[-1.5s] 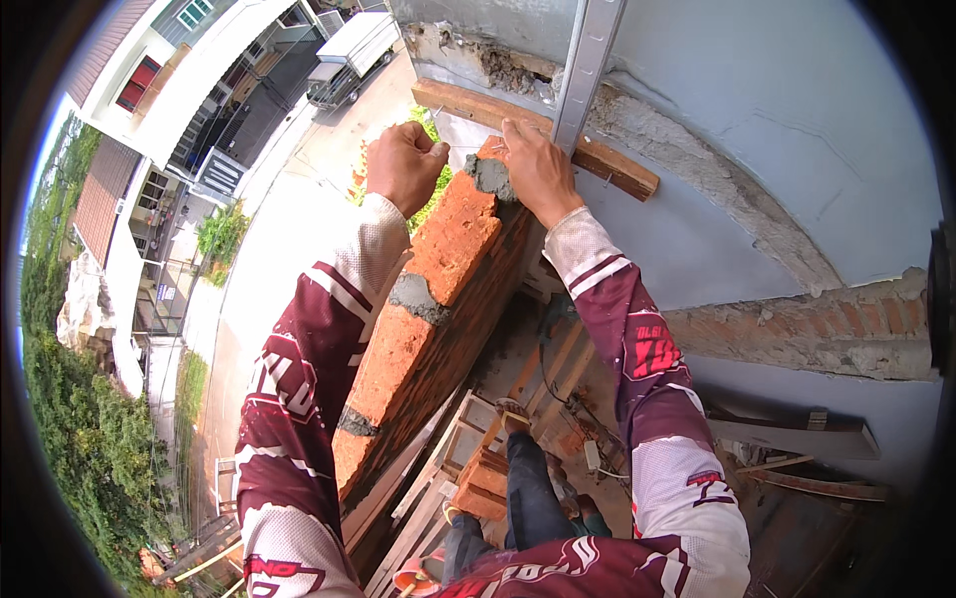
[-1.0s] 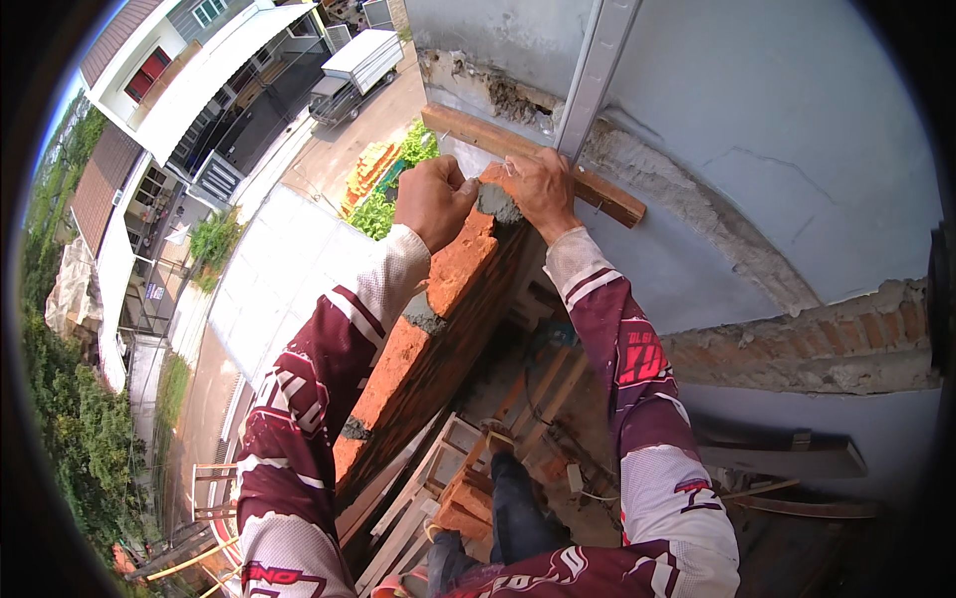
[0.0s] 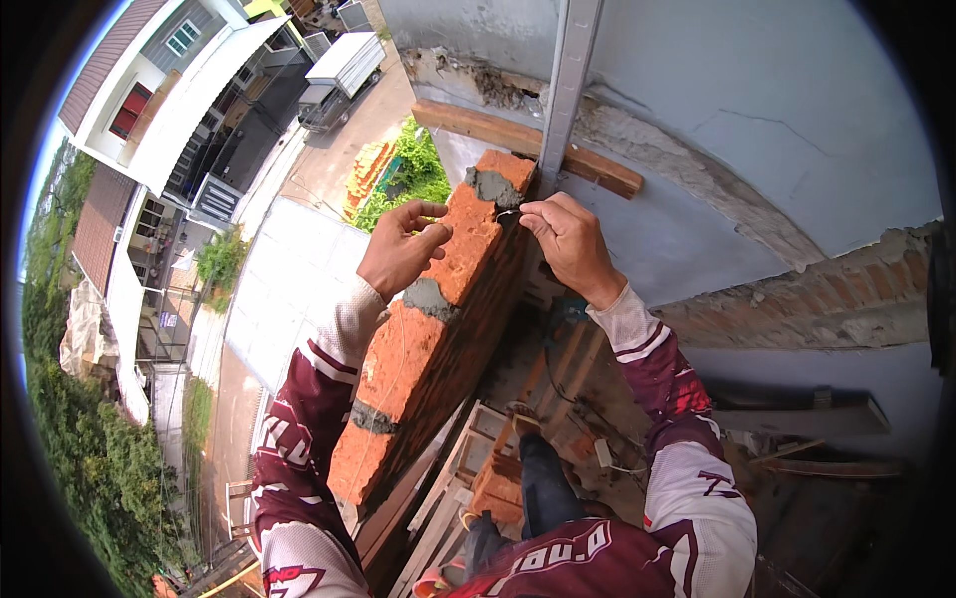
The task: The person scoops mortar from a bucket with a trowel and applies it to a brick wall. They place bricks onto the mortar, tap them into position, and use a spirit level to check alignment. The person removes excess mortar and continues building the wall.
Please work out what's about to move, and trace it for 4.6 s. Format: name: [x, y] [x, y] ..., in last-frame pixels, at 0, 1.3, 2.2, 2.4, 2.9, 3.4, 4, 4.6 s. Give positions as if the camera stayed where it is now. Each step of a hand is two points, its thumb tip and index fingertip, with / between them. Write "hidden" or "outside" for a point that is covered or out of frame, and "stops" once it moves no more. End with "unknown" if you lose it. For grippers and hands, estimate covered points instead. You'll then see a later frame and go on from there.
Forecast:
thin mason's string line: [493, 214] [494, 378] [471, 439] [450, 451] [458, 476] [458, 453] [481, 469] [529, 402]
left hand: [447, 228]/[442, 219] [479, 370]/[476, 379] [457, 430]/[452, 441] [434, 443]/[428, 446] [436, 480]/[430, 472] [441, 452]/[434, 458] [471, 479]/[461, 476] [515, 389]/[505, 402]
right hand: [524, 219]/[528, 207] [511, 381]/[512, 370] [492, 442]/[491, 448] [474, 468]/[469, 455] [471, 477]/[477, 468] [478, 456]/[485, 454] [495, 468]/[504, 463] [539, 409]/[548, 407]

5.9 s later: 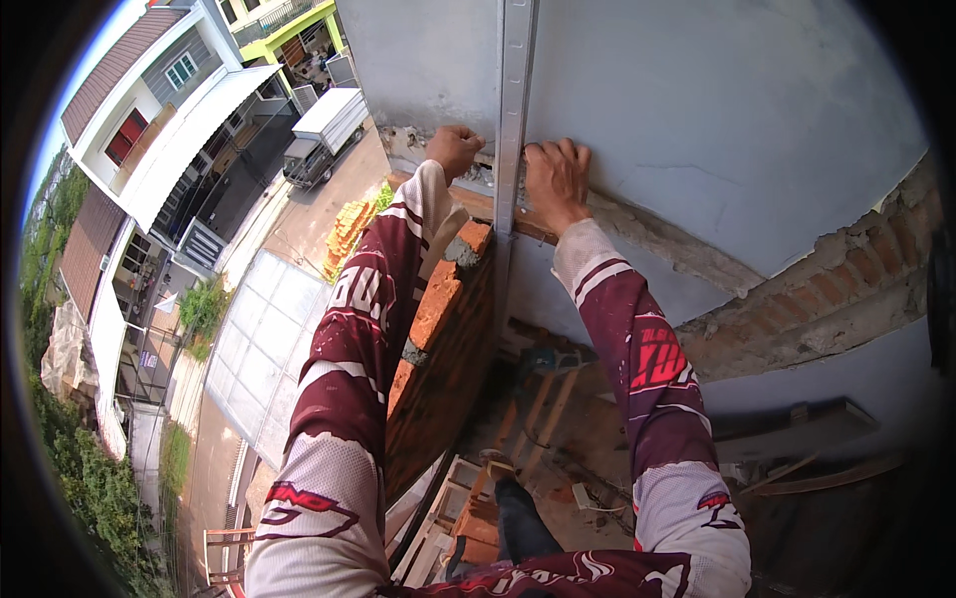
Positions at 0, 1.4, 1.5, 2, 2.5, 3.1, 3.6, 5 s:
thin mason's string line: [490, 144] [531, 190] [529, 192] [522, 203] [511, 218] [475, 215] [469, 211] [497, 163]
left hand: [482, 137]/[476, 146] [494, 155]/[494, 161] [493, 159]/[494, 166] [490, 159]/[485, 157] [508, 207]/[519, 210] [480, 214]/[486, 224] [445, 198]/[441, 201] [491, 154]/[498, 150]
right hand: [537, 156]/[533, 153] [574, 205]/[571, 203] [569, 207]/[567, 204] [538, 212]/[537, 210] [509, 230]/[507, 220] [529, 188]/[533, 179] [510, 163]/[518, 158] [505, 160]/[517, 159]

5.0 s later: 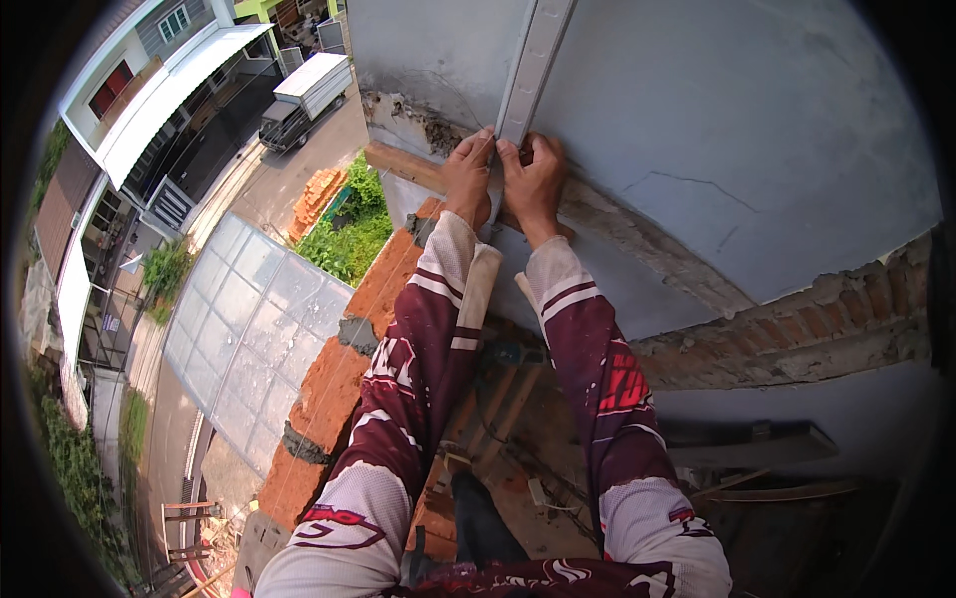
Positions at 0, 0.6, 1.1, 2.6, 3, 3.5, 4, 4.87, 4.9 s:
thin mason's string line: [491, 144] [489, 136] [489, 133] [495, 134] [494, 119] [513, 104] [520, 98] [369, 380] [369, 380]
left hand: [486, 133]/[493, 130] [488, 124]/[504, 128] [487, 125]/[500, 129] [496, 155]/[495, 129] [494, 105]/[480, 105] [503, 92]/[490, 92] [530, 88]/[508, 93] [469, 561]/[468, 546] [460, 574]/[459, 557]
right hand: [501, 142]/[515, 143] [538, 93]/[497, 103] [557, 101]/[525, 105] [511, 91]/[532, 102] [505, 93]/[530, 105] [510, 97]/[533, 103] [522, 92]/[532, 103] [465, 464]/[477, 452] [466, 480]/[477, 472]

